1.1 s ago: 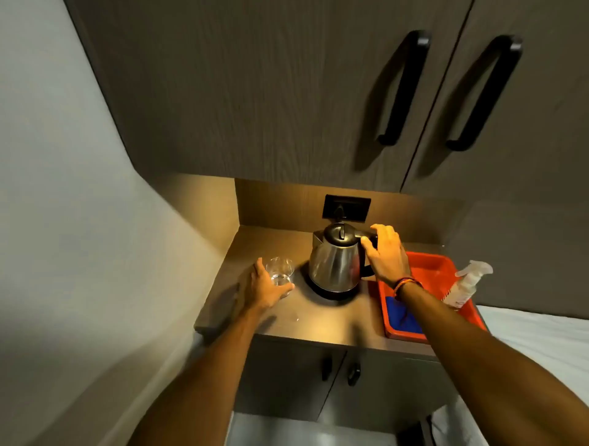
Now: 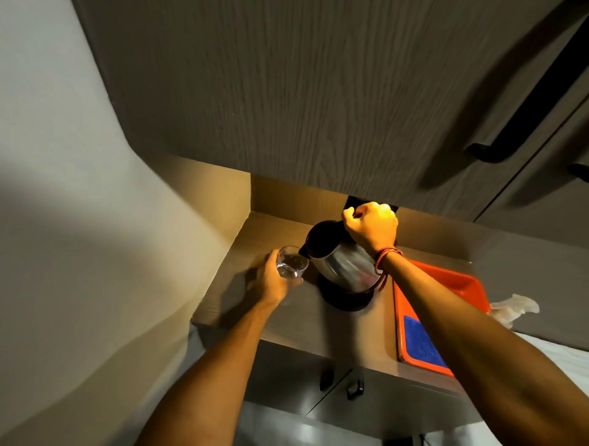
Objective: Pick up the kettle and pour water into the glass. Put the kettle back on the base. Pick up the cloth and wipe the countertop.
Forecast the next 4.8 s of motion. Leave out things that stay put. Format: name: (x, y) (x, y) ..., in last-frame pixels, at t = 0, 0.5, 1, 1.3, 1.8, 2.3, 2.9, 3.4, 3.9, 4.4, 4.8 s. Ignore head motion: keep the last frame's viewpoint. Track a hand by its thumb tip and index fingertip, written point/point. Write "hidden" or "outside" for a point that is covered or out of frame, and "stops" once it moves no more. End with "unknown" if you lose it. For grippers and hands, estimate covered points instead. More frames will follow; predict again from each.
stainless steel electric kettle: (343, 259) (337, 251) (335, 250) (332, 251) (343, 263) (350, 266) (357, 268) stops
folded blue cloth: (423, 342) (423, 342) (423, 342) (423, 342) (423, 342) (423, 342) (423, 342) (431, 344) (430, 331) (350, 316) (298, 319)
left hand: (304, 280)/(287, 255) (298, 281)/(285, 254) (300, 286)/(286, 259) (299, 289)/(285, 263) (304, 280)/(285, 255) (310, 282)/(289, 257) (340, 269)/(307, 233) (425, 352)/(423, 331) (418, 322)/(412, 307) (334, 307)/(333, 313) (289, 309)/(278, 305)
right hand: (351, 210)/(360, 228) (319, 210)/(333, 227) (310, 219)/(327, 233) (307, 221)/(324, 235) (360, 213)/(367, 233) (393, 235)/(395, 255) (421, 252)/(404, 264) (436, 339)/(440, 344) (440, 318)/(441, 319) (362, 310)/(371, 302) (305, 315)/(313, 302)

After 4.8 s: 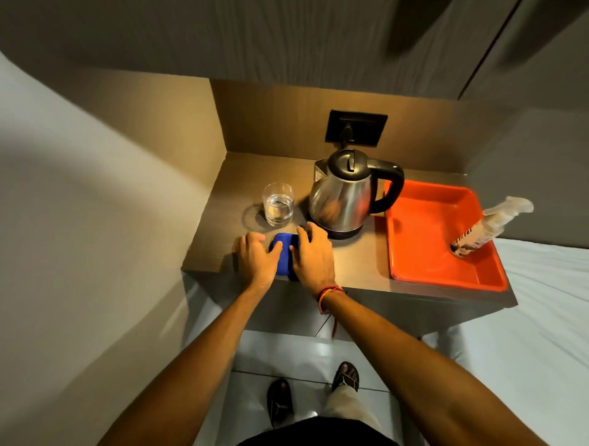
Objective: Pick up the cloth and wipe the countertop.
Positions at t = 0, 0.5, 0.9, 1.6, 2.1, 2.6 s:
clear drinking glass: (278, 204) (279, 196) (238, 181) (229, 187) (274, 205) (274, 211)
folded blue cloth: (286, 253) (292, 249) (281, 217) (262, 232) (306, 246) (306, 247)
left hand: (277, 244)/(265, 242) (296, 207)/(269, 189) (260, 190)/(229, 168) (252, 197)/(221, 175) (292, 216)/(269, 194) (296, 236)/(281, 242)
right hand: (294, 248)/(301, 235) (277, 261)/(286, 234) (270, 224)/(279, 201) (248, 245)/(252, 219) (293, 260)/(302, 232) (316, 253)/(322, 240)

